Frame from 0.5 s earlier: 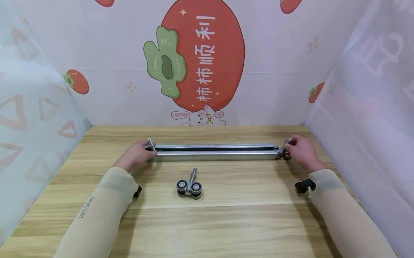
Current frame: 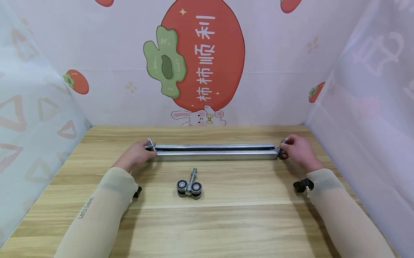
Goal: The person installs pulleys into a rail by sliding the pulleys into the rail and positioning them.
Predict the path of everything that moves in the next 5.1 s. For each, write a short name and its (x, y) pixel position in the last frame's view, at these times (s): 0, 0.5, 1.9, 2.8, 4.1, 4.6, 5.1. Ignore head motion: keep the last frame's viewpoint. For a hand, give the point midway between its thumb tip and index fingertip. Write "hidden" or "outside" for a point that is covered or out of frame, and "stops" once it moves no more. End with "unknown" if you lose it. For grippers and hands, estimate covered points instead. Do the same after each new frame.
metal four-wheel pulley with bolt: (281, 152) (276, 150) (246, 148) (214, 148) (206, 148) stops
right hand: (279, 145) (274, 145) (242, 146) (210, 146) (202, 146) (201, 145) (197, 137)

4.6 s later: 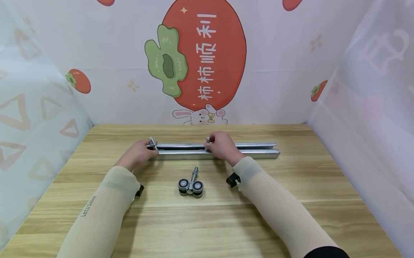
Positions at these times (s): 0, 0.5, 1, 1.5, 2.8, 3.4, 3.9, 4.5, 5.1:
metal four-wheel pulley with bolt: (191, 186) (191, 186) (191, 186) (191, 186) (192, 188) (198, 177) (199, 177) (203, 175) (220, 169)
right hand: (203, 144) (198, 136) (195, 164) (196, 164) (188, 167) (191, 158) (195, 167) (199, 166) (218, 161)

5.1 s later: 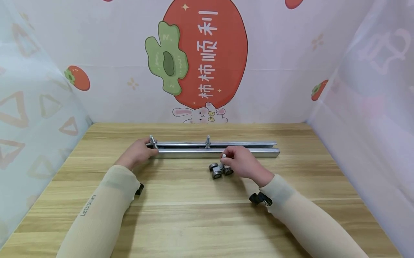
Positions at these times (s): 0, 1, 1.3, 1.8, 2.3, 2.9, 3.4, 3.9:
metal four-wheel pulley with bolt: (221, 168) (254, 164) (264, 163) (281, 160) (297, 158) (308, 155) (303, 153) (292, 152)
right hand: (218, 160) (254, 156) (265, 154) (283, 150) (299, 148) (313, 145) (309, 142) (296, 141)

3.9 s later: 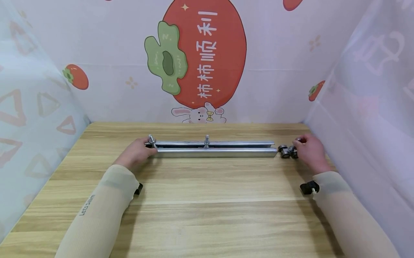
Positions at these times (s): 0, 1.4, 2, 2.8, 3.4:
metal four-wheel pulley with bolt: (289, 151) (279, 149) (273, 147) (267, 146) (268, 146)
right hand: (294, 141) (279, 139) (273, 141) (267, 141) (268, 141)

